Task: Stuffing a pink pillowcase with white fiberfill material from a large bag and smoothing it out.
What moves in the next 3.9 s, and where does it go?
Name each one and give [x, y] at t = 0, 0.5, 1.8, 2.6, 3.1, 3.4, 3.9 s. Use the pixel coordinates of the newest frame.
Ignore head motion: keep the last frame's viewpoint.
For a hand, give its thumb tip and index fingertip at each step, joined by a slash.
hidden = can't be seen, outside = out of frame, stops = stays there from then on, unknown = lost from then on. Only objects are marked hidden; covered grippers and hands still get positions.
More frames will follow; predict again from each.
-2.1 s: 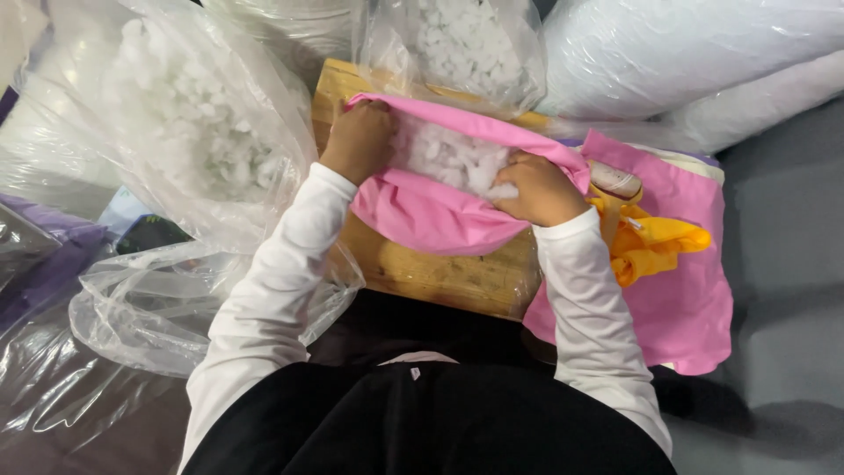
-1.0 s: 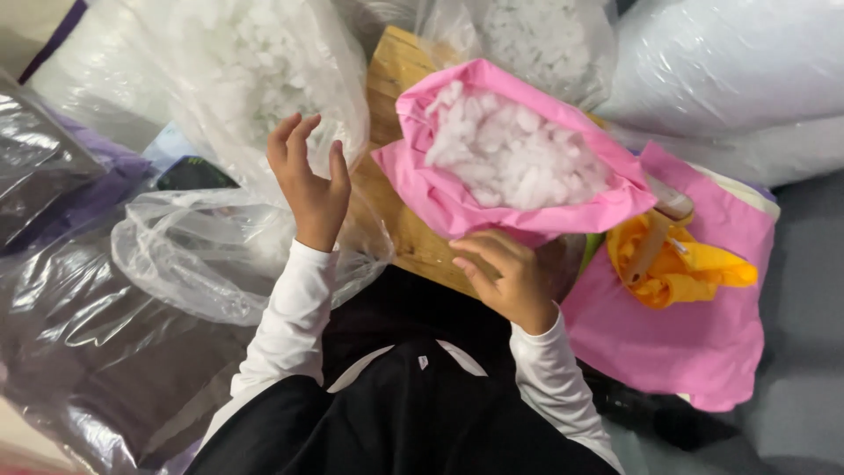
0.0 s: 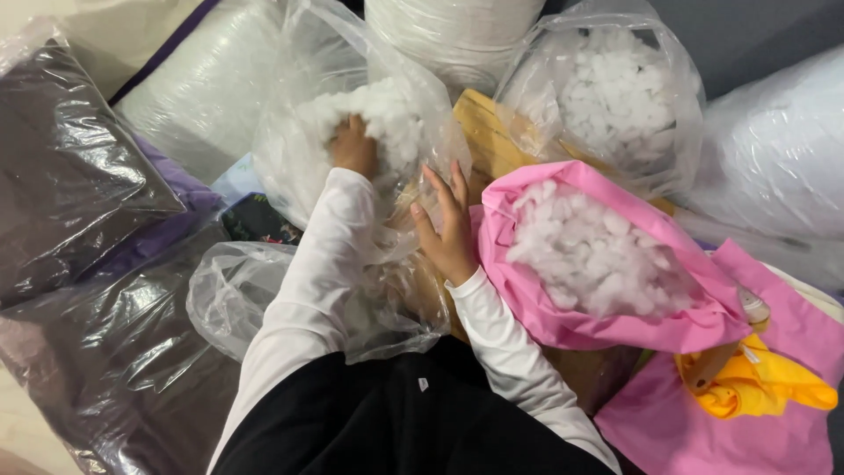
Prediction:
pink pillowcase with zipper: [604, 260] [604, 260] [604, 260] [604, 260] [604, 260] [604, 260] [593, 274]
handful of white fiberfill: [369, 116] [394, 187] [622, 280] [574, 237] [609, 270] [617, 263] hidden
left hand: [369, 152]/[365, 132] [383, 227]/[376, 210] [615, 268]/[619, 235] [593, 225]/[588, 213] [670, 295]/[645, 242] [540, 246]/[590, 207] [548, 258]/[564, 235]
right hand: [414, 207]/[424, 168] [379, 249]/[442, 174] [639, 316]/[647, 298] [601, 289]/[610, 270] [626, 301]/[641, 283] [669, 285]/[676, 269] [660, 283]/[689, 251]

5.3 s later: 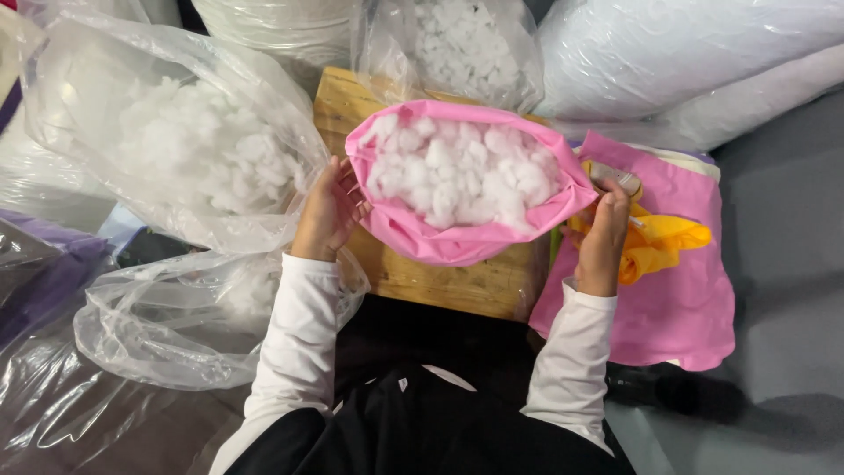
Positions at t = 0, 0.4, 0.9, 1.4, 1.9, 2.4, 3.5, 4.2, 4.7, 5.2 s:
pink pillowcase with zipper: [464, 182] [474, 175] [501, 176] [489, 186] [480, 198] [476, 197] [475, 206] [481, 193] stops
left hand: [337, 160]/[358, 162] [358, 133]/[383, 134] [356, 109]/[387, 91] [361, 136]/[360, 93] [385, 133]/[379, 139] [451, 171]/[455, 169] [446, 227]/[458, 186] [366, 207]/[388, 174] [199, 170]/[168, 150] [255, 212]/[255, 200]
right hand: [611, 193]/[608, 178] [610, 175]/[593, 168] [669, 176]/[679, 154] [655, 168]/[651, 156] [577, 188]/[619, 153] [557, 187]/[543, 181] [516, 211]/[513, 192] [620, 243]/[605, 208] [464, 338]/[465, 321] [254, 224]/[251, 157]

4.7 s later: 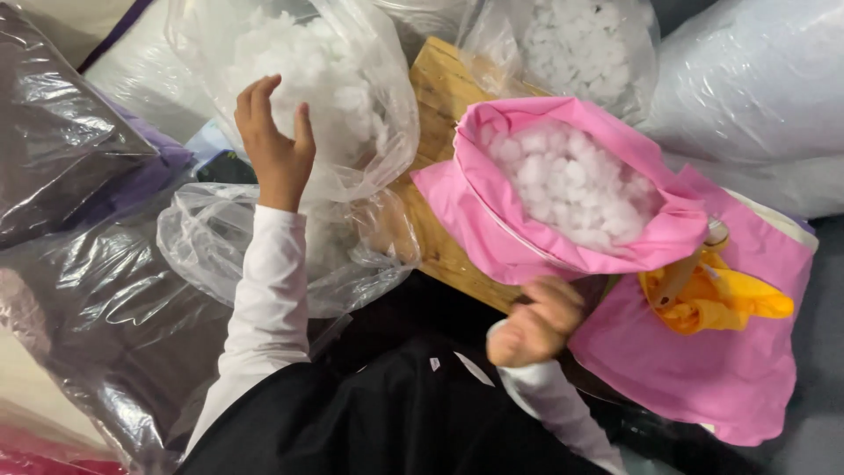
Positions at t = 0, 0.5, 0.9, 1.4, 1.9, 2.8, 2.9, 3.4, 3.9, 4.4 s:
handful of white fiberfill: hidden [340, 132] [325, 117] [295, 130] [471, 199] [614, 182] [620, 180] [627, 169] [598, 168] [591, 146]
left hand: [298, 106]/[278, 79] [334, 160]/[337, 148] [319, 137]/[297, 87] [267, 87]/[271, 115] [307, 58]/[274, 56] [643, 210]/[663, 181] [629, 190]/[640, 174] [619, 170]/[641, 149] [580, 160]/[597, 137] [575, 141]/[590, 113]
right hand: [516, 335]/[516, 319] [335, 170]/[352, 105] [333, 138]/[330, 120] [317, 156]/[304, 130] [446, 194]/[460, 174] [614, 191]/[631, 174] [630, 207]/[647, 183] [602, 177]/[667, 168] [606, 207]/[637, 151] [642, 182]/[641, 158]

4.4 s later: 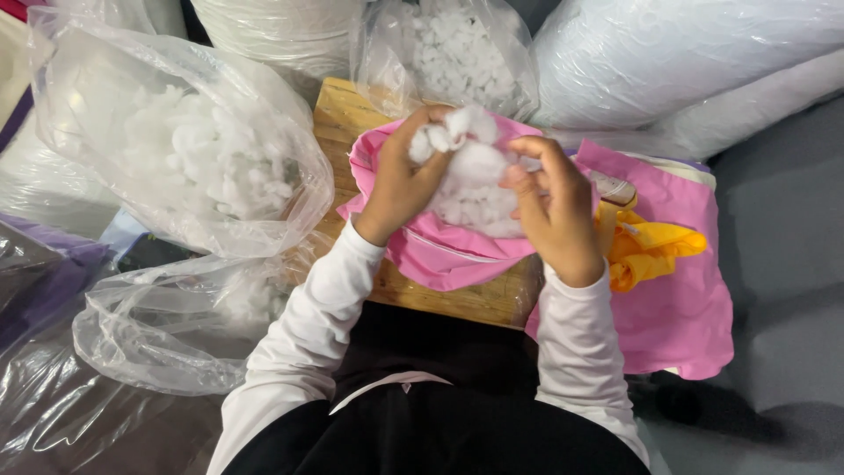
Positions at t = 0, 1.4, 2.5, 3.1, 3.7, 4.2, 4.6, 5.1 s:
handful of white fiberfill: [467, 145] [485, 161] hidden hidden hidden hidden hidden hidden
handful of white fiberfill: hidden hidden hidden hidden hidden hidden [247, 156] [214, 168]
left hand: [454, 144]/[457, 118] [446, 146]/[458, 134] [449, 261]/[477, 172] [456, 188]/[460, 143] [458, 229]/[459, 184] [237, 153]/[207, 134] [259, 193]/[246, 163] [227, 195]/[228, 175]
right hand: [517, 166]/[513, 146] [535, 169]/[537, 157] [477, 237]/[478, 196] [486, 239]/[472, 224] [496, 192]/[497, 173] [355, 289]/[349, 286] [275, 223]/[266, 214] [224, 210]/[228, 153]

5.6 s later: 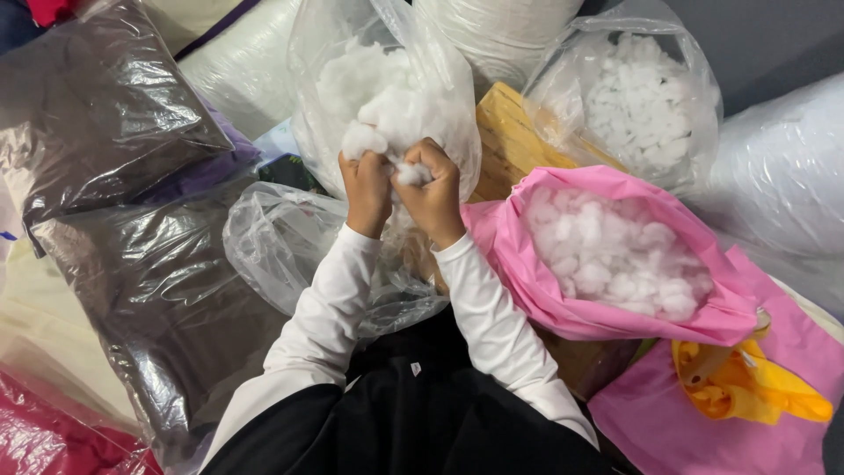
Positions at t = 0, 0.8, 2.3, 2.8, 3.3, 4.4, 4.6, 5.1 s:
handful of white fiberfill: [392, 142] [580, 226] [602, 234] [581, 226] [633, 254] hidden hidden hidden
left hand: [382, 159]/[390, 153] [393, 203]/[353, 162] [576, 184]/[586, 194] [599, 201]/[578, 214] [674, 217]/[627, 228] [572, 254]/[592, 234] [590, 288]/[623, 248] [608, 285]/[624, 259]
right hand: [398, 173]/[407, 174] [609, 282]/[657, 287] [679, 296]/[693, 281] [598, 284]/[599, 271] [694, 273]/[687, 278] [657, 286]/[681, 256] [636, 270]/[630, 267] [647, 288]/[655, 282]

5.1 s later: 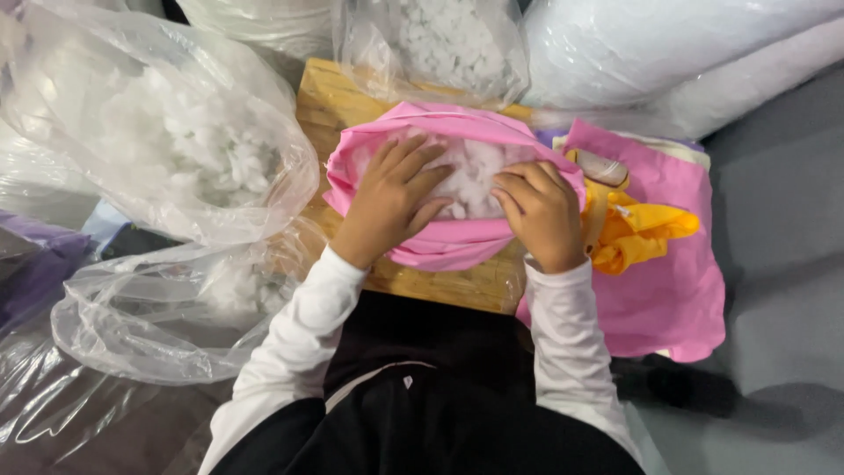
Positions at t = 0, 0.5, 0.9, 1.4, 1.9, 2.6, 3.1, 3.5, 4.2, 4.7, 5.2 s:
pink pillowcase with zipper: [451, 185] [452, 179] [462, 170] [480, 151] [452, 50] [423, 162] [422, 166] [424, 176] [425, 173] [418, 170] [410, 169]
left hand: [450, 201]/[451, 170] [325, 172]/[333, 161] [370, 161]/[375, 158] [319, 94]/[335, 94] [202, 3]/[198, 22] [332, 204]/[292, 172] [496, 272]/[498, 232] [490, 274]/[494, 244] [502, 262]/[508, 262] [496, 256]/[491, 258] [478, 254]/[476, 258]
right hand: [491, 187]/[495, 179] [588, 191]/[584, 178] [583, 166]/[584, 150] [670, 120]/[665, 100] [749, 41]/[754, 21] [517, 237]/[533, 225] [488, 275]/[500, 245] [500, 265]/[511, 244] [506, 259]/[508, 249] [508, 266]/[512, 268] [494, 266]/[505, 255]

